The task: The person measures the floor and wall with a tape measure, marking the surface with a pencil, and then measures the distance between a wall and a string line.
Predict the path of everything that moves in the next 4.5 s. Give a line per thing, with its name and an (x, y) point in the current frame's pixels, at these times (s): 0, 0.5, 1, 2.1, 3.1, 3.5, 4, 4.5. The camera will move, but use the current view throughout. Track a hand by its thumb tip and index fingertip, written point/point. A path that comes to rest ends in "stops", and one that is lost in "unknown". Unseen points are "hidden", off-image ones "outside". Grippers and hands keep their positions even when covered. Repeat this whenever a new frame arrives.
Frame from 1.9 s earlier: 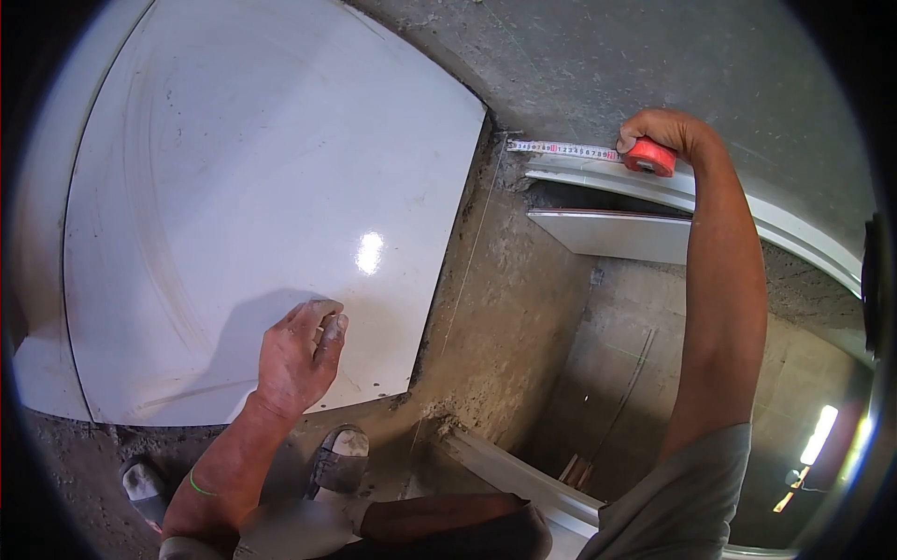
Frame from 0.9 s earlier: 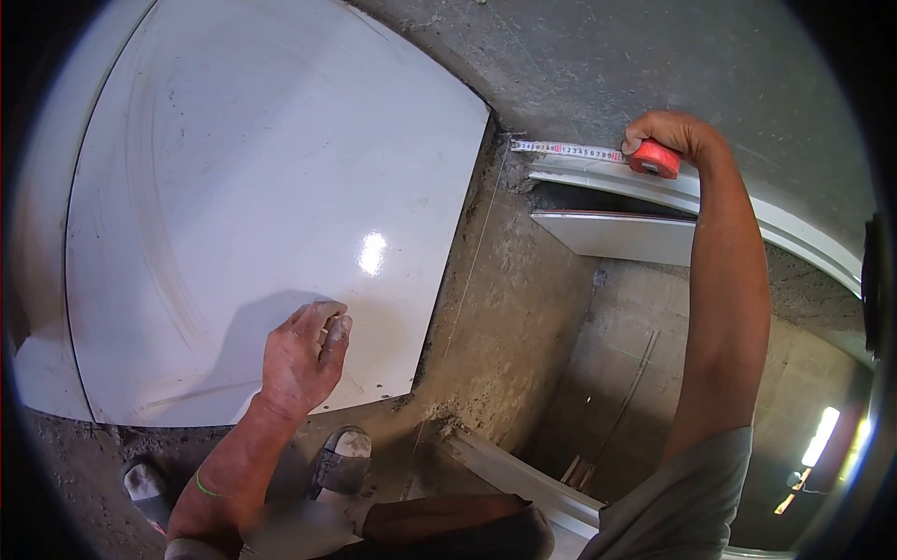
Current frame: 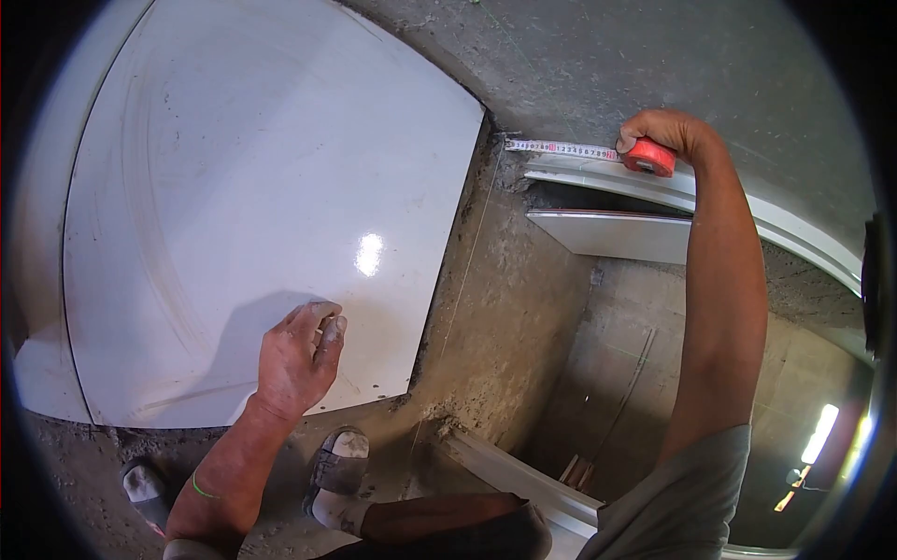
red tape measure: (648, 158) (648, 158) (648, 157) outside hidden hidden outside outside
left hand: (337, 325)/(333, 314) (337, 325)/(333, 316) (338, 324)/(333, 314) outside outside outside outside outside
right hand: (627, 147)/(627, 151) (626, 146)/(626, 152) (627, 147)/(628, 152) outside unknown

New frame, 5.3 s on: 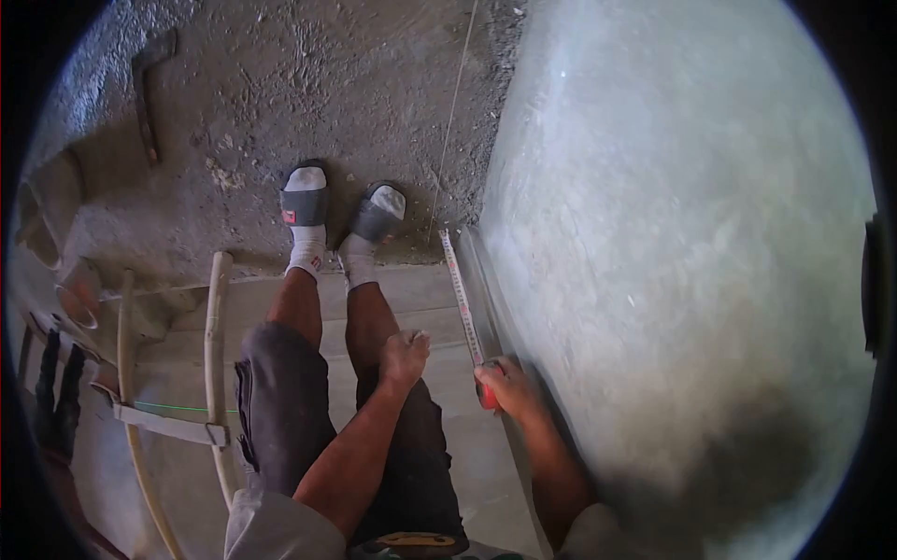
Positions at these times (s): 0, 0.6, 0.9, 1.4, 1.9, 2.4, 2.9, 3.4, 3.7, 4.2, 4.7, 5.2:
red tape measure: (488, 389) (482, 384) (480, 382) (478, 382) (479, 382) (480, 382) (481, 380) (482, 381) (483, 382) (485, 383) (469, 411) (208, 443)
left hand: (422, 329)/(426, 342) (439, 324)/(439, 329) (437, 316)/(442, 323) (436, 315)/(442, 323) (435, 315)/(439, 322) (431, 314)/(433, 318) (439, 236)/(441, 238) (433, 231)/(429, 230) (437, 231)/(433, 236) (383, 208)/(375, 204) (454, 227)/(445, 205) (245, 439)/(238, 383)
right hand: (476, 372)/(483, 374) (470, 367)/(479, 367) (470, 367)/(479, 364) (468, 365)/(476, 364) (467, 366)/(479, 364) (468, 368)/(480, 365) (470, 368)/(476, 366) (468, 367)/(476, 367) (471, 367)/(479, 365) (472, 368)/(477, 369) (472, 386)/(467, 377) (271, 429)/(229, 381)

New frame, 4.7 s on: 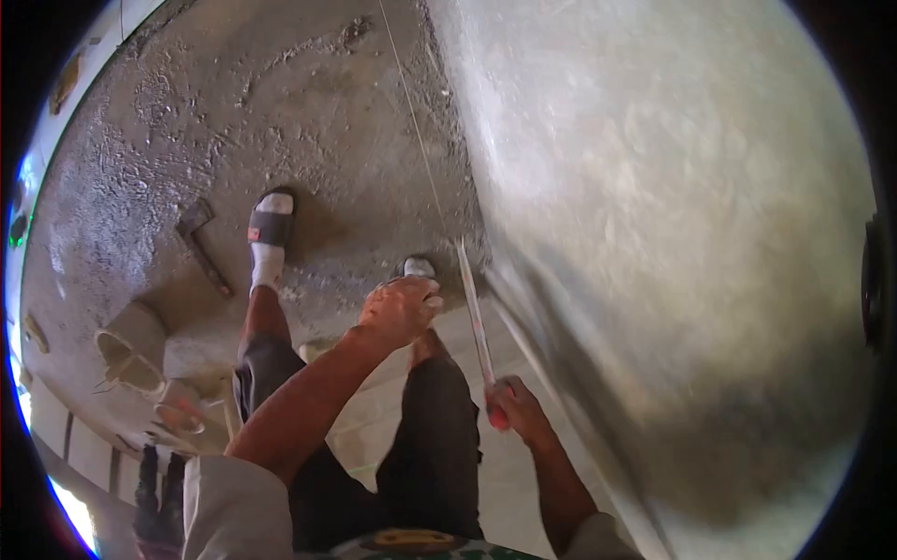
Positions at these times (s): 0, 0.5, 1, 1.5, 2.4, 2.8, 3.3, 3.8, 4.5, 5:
red tape measure: (498, 409) (331, 453) (333, 442) (430, 350) (460, 326) (477, 328) (485, 324) (506, 426) (410, 437) (426, 477)
beige bucket with wire handle: (133, 347) (133, 347) (133, 347) (133, 347) (133, 347) (133, 347) (133, 347) (133, 347) (133, 347) (155, 386)
left hand: (439, 301)/(432, 287) (351, 442)/(343, 418) (364, 444)/(348, 427) (430, 381)/(442, 338) (444, 343)/(455, 336) (460, 345)/(479, 333) (459, 332)/(471, 330) (480, 418)/(484, 412) (386, 429)/(395, 421) (401, 473)/(408, 465)
right hand: (492, 391)/(493, 386) (365, 437)/(338, 419) (364, 440)/(347, 434) (408, 365)/(403, 356) (444, 343)/(450, 336) (454, 337)/(461, 331) (456, 322)/(466, 311) (399, 412)/(399, 395) (108, 399)/(100, 381) (140, 440)/(139, 437)

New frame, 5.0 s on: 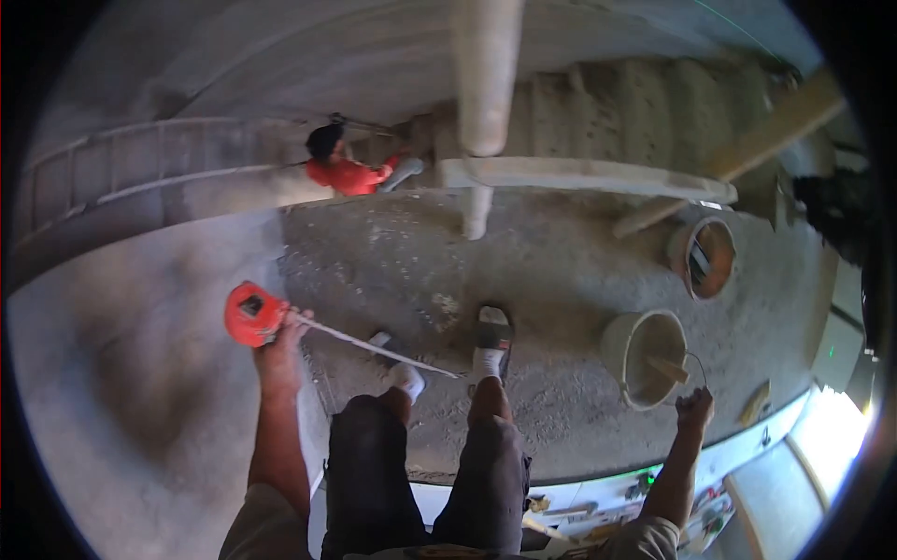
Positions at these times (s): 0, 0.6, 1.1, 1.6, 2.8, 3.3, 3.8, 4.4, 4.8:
red tape measure: (255, 314) (259, 328) (205, 327) (198, 308) (214, 292) (215, 286) (217, 286) (209, 286) (197, 296)
beige bucket with wire handle: (645, 358) (649, 312) (686, 280) stops
left hand: (290, 319)/(285, 307) (269, 332)/(259, 317) (219, 326)/(207, 317) (212, 300)/(200, 299) (226, 287)/(220, 288) (226, 282)/(222, 282) (228, 281)/(223, 281) (219, 286)/(218, 281) (215, 286)/(214, 284)
right hand: (703, 387)/(696, 391) (608, 342)/(624, 313) (206, 364)/(181, 307) (212, 323)/(177, 311) (230, 311)/(198, 300) (231, 308)/(198, 297) (235, 308)/(198, 294) (225, 309)/(191, 287) (209, 323)/(188, 295)

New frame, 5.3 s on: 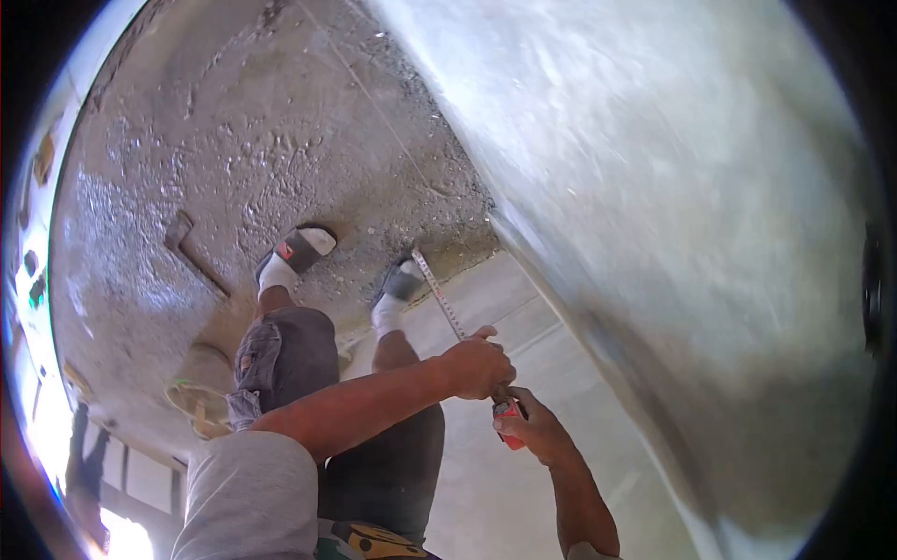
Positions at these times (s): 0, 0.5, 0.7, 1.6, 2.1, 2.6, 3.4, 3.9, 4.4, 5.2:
red tape measure: (510, 421) (533, 351) (523, 343) (518, 336) (515, 329) (512, 326) stops
left hand: (493, 392)/(492, 387) (500, 302)/(488, 279) (434, 254)/(422, 245) (404, 245)/(406, 245) (444, 275)/(446, 275) (443, 251)/(449, 249) (430, 234)/(430, 234) (433, 235)/(438, 235) (447, 266)/(475, 267) (457, 267)/(483, 256)
right hand: (495, 422)/(502, 400) (528, 338)/(524, 339) (517, 332)/(518, 335) (511, 323)/(518, 327) (516, 307)/(509, 322) (511, 306)/(507, 317) (500, 309)/(506, 319) stops

